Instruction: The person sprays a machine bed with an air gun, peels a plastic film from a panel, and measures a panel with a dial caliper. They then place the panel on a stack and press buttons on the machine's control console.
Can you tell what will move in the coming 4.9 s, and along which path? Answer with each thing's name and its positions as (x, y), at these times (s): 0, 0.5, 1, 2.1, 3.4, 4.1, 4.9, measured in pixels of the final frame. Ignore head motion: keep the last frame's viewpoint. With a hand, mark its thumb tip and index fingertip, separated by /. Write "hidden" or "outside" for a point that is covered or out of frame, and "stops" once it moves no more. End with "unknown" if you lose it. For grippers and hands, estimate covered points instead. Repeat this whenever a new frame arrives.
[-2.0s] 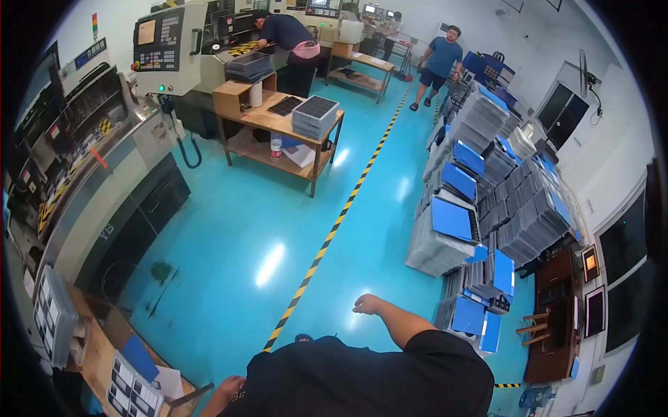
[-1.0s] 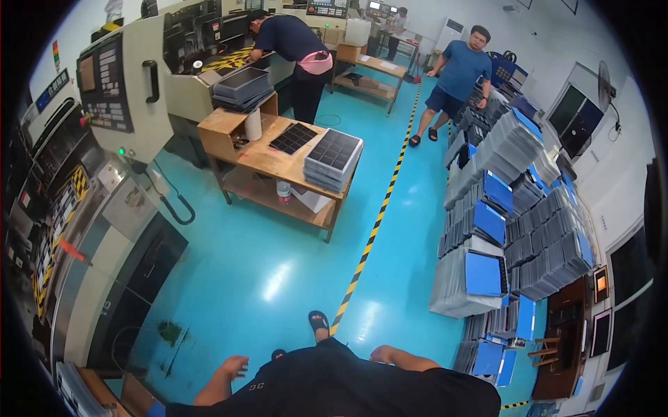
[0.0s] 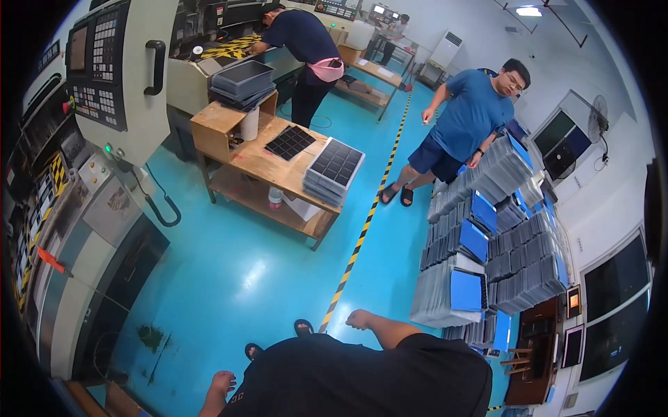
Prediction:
left hand: (233, 374)/(234, 374) (210, 380)/(210, 379) (204, 383)/(205, 370) (202, 378)/(214, 384) (149, 408)/(149, 413) (153, 416)/(155, 415) unknown
right hand: (345, 321)/(348, 324) (304, 332)/(308, 329) (288, 312)/(294, 314) (191, 265)/(191, 264) (121, 287)/(123, 288) (69, 246)/(81, 250) unknown

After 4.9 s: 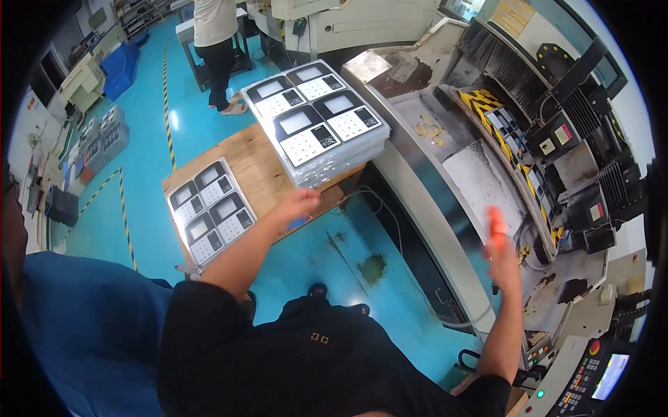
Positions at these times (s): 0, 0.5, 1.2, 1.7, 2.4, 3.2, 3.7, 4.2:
orange air gun: (496, 229) (411, 284) (528, 268) (538, 292) (538, 289) (536, 291) (535, 292) (532, 287)
left hand: (315, 204)/(317, 198) (329, 170)/(332, 163) (306, 181)/(307, 142) (293, 187)/(298, 141) (294, 187)/(299, 141) unknown
right hand: (491, 243)/(495, 245) (411, 298)/(424, 296) (511, 273)/(509, 279) (528, 290)/(523, 297) stops

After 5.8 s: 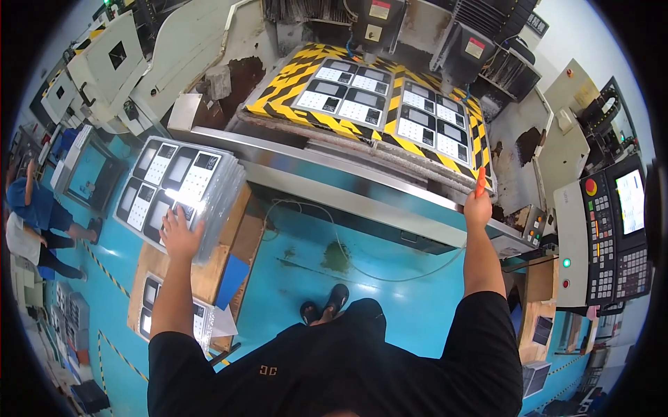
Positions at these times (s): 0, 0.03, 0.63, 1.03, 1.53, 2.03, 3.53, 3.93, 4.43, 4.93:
orange air gun: (480, 182) (480, 183) (479, 181) (479, 181) (478, 186) (476, 197) (473, 218) stops
right hand: (475, 190)/(479, 195) (474, 190)/(479, 195) (474, 189)/(479, 194) (474, 189)/(479, 193) (472, 194)/(478, 198) (469, 204)/(474, 208) (465, 227)/(469, 230) (466, 227)/(470, 231) unknown

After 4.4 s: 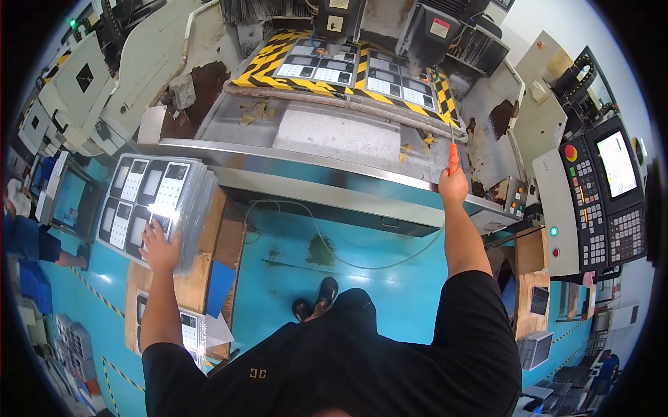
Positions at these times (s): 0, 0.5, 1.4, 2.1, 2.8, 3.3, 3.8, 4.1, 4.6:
orange air gun: (454, 160) (455, 159) (456, 147) (455, 137) (458, 132) (457, 132) (455, 134) (455, 137) (454, 142)

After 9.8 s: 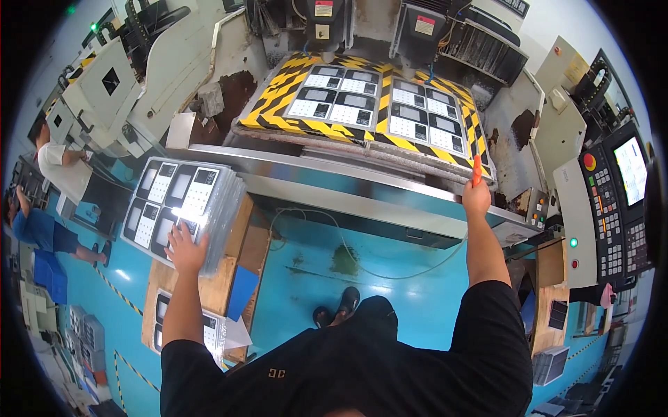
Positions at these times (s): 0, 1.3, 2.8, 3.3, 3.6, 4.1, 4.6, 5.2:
orange air gun: (477, 171) (328, 89) (502, 138) (409, 119) (413, 129) (446, 132) (490, 136) (452, 104)
left hand: (205, 238)/(181, 223) (208, 228)/(195, 210) (288, 232)/(288, 233) (301, 237)/(297, 248) (296, 234)/(293, 246) (294, 230)/(294, 238) (297, 224)/(292, 234) (284, 244)/(284, 248)
right hand: (472, 180)/(477, 184) (325, 97)/(335, 93) (502, 147)/(511, 151) (413, 128)/(423, 126) (414, 137)/(425, 133) (448, 140)/(459, 133) (481, 143)/(486, 149) (432, 110)/(439, 112)

